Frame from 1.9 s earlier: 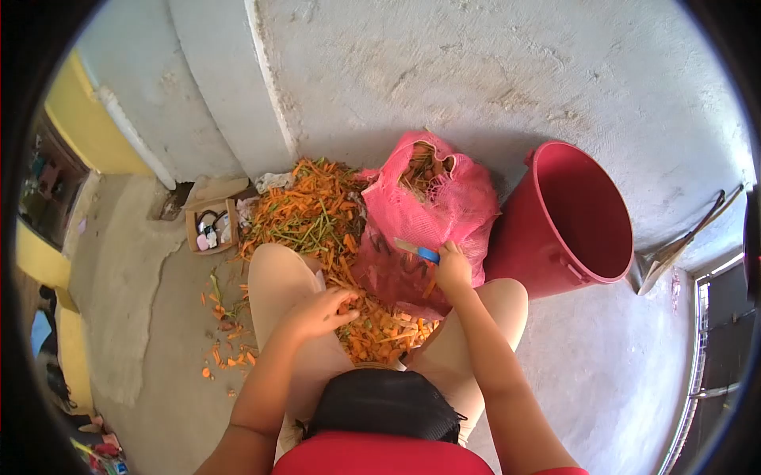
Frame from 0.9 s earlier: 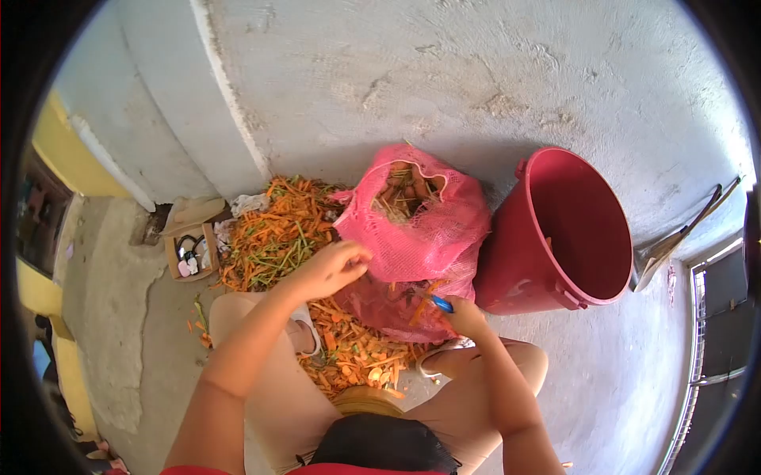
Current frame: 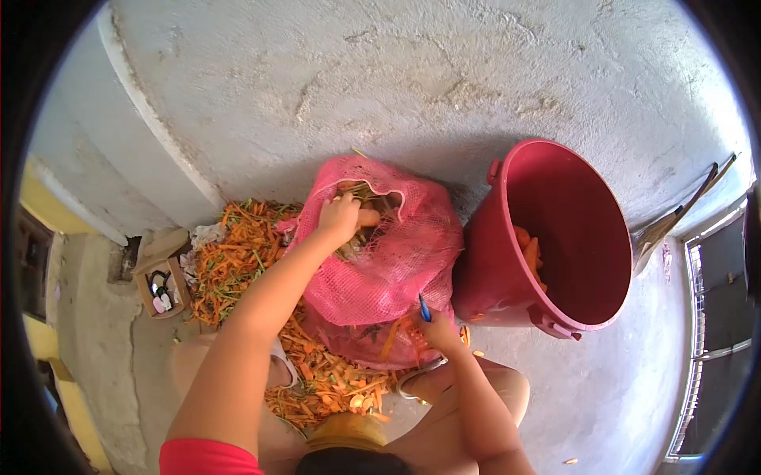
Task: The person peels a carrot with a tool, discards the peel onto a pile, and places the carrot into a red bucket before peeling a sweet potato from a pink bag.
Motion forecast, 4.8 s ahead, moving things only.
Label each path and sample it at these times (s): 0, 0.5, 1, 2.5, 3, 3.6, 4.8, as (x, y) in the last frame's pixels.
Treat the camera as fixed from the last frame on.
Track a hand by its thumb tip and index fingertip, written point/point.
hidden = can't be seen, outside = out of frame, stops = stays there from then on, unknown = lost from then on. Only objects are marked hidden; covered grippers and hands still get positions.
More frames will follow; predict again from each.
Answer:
blue-handled knife: (423, 309) (411, 315) (342, 399) (356, 374) (347, 376) (350, 384) (318, 395)
orange plastic peeler: (416, 334) (396, 353) (347, 427) hidden hidden (344, 408) (296, 413)
thick carrot: (364, 217) (287, 341) (293, 401) (297, 415) (285, 411) (303, 401) (304, 422)
left hand: (354, 224)/(355, 210) (281, 347)/(287, 343) (296, 415)/(281, 393) (301, 420)/(290, 409) (268, 404)/(290, 387) (277, 380)/(296, 385) (297, 394)/(317, 403)
right hand: (414, 316)/(418, 321) (395, 331)/(397, 340) (339, 413)/(351, 415) (349, 388)/(350, 390) (344, 392)/(351, 397) (339, 393)/(338, 397) (297, 399)/(313, 394)

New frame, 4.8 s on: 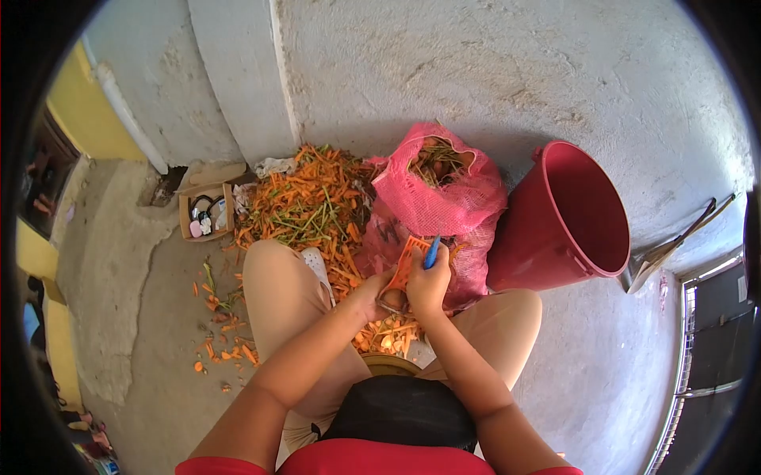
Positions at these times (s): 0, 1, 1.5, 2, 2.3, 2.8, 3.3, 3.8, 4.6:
blue-handled knife: (434, 247) (448, 243) (507, 214) (431, 243) (500, 215) (430, 244) (450, 239) (460, 228) (436, 247)
orange plastic peeler: (405, 268) (411, 257) (472, 233) (401, 262) (466, 237) (402, 265) (413, 256) (428, 243) (401, 264)
right hand: (416, 249)/(427, 250) (427, 237)/(429, 235) (488, 217)/(488, 222) (415, 245)/(419, 244) (482, 223)/(484, 228) (418, 247)/(423, 249) (429, 237)/(430, 237) (446, 224)/(450, 230) (417, 244)/(419, 244)

